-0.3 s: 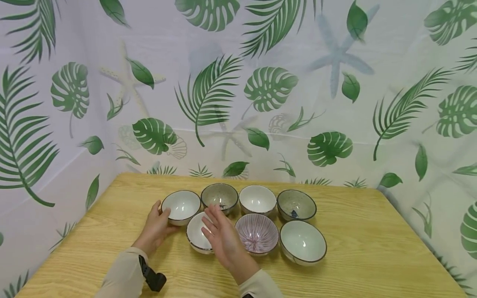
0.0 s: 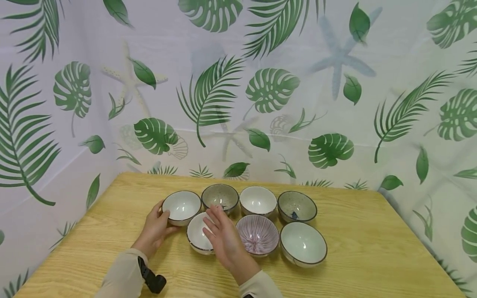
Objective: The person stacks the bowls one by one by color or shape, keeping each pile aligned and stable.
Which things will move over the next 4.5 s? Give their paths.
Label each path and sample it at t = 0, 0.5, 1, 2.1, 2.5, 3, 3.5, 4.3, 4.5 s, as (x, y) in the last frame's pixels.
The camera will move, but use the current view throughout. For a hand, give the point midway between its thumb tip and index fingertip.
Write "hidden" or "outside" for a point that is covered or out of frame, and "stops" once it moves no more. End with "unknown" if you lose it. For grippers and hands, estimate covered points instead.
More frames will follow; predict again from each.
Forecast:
white bowl with brown rim: (182, 208) (178, 210) (177, 208) (188, 204) (193, 202) (209, 201) (234, 202) (242, 218) (244, 224)
left hand: (179, 200) (174, 202) (174, 200) (182, 195) (186, 193) (205, 192) (223, 197) (232, 211) (234, 215)
right hand: (224, 201) (227, 200) (226, 200) (226, 202) (223, 203) (232, 202) (253, 199) (262, 213) (264, 218)

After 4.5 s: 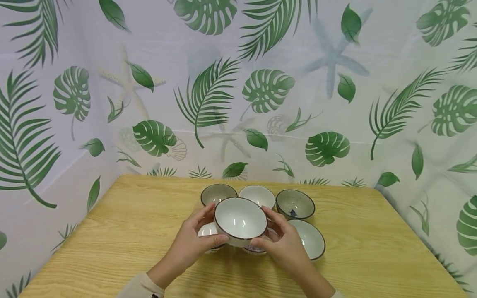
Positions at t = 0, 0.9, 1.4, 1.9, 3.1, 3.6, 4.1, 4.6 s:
white bowl with brown rim: (241, 220) (256, 259) (257, 273) (259, 278) stops
left hand: (232, 213) (246, 248) (248, 265) unknown
right hand: (262, 215) (277, 250) (279, 264) (281, 270) (282, 272) (285, 267) (307, 247) (326, 229)

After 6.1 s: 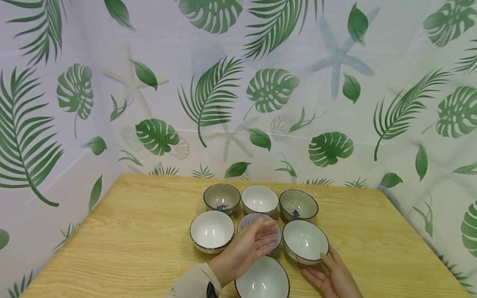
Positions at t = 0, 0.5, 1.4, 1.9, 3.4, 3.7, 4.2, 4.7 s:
pale green-white bowl with brown rim: (306, 242) (307, 242) (312, 236) (305, 235) (290, 232) (287, 234) (282, 237) (278, 242)
left hand: (275, 215) (275, 216) (275, 216) (277, 218) (273, 217) (270, 220) (268, 220) (264, 228)
right hand: (326, 240) (326, 240) (331, 234) (324, 231) (307, 227) (302, 231) (303, 232) (297, 237)

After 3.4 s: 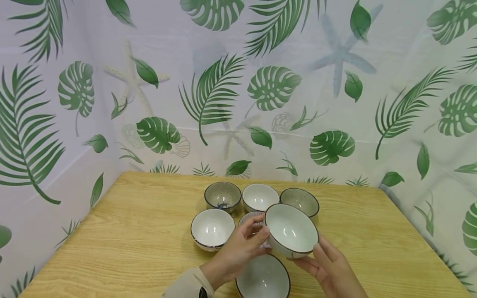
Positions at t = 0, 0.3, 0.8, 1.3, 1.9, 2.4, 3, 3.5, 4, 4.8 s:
pale green-white bowl with brown rim: (291, 231) (288, 232) (283, 235) (279, 240) (271, 257) (267, 268) (265, 274) stops
left hand: (274, 216) (271, 219) (269, 218) (265, 226) (261, 243) (258, 255) (257, 263) stops
right hand: (308, 225) (303, 229) (304, 231) (298, 236) (291, 247) (287, 258) (285, 264) stops

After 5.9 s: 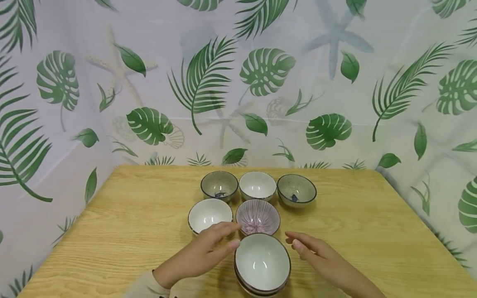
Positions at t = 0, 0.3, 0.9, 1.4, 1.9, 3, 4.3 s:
left hand: (248, 225) (241, 199) (232, 186) (235, 190) stops
right hand: (292, 229) (295, 214) (292, 201) (285, 205) (279, 211) (279, 213) (284, 207)

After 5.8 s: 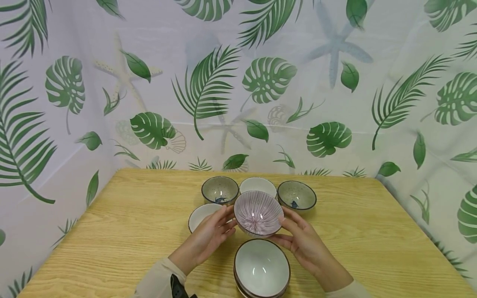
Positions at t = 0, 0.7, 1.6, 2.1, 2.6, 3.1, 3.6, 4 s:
purple striped bowl: (259, 214) (256, 218) (257, 220) (259, 222) (264, 225) (264, 231) (264, 240) (264, 248)
left hand: (239, 201) (242, 206) (244, 205) (245, 205) (250, 209) (251, 217) (251, 224) (253, 232)
right hand: (282, 207) (280, 210) (282, 212) (287, 208) (282, 218) (284, 223) (284, 231) (285, 238)

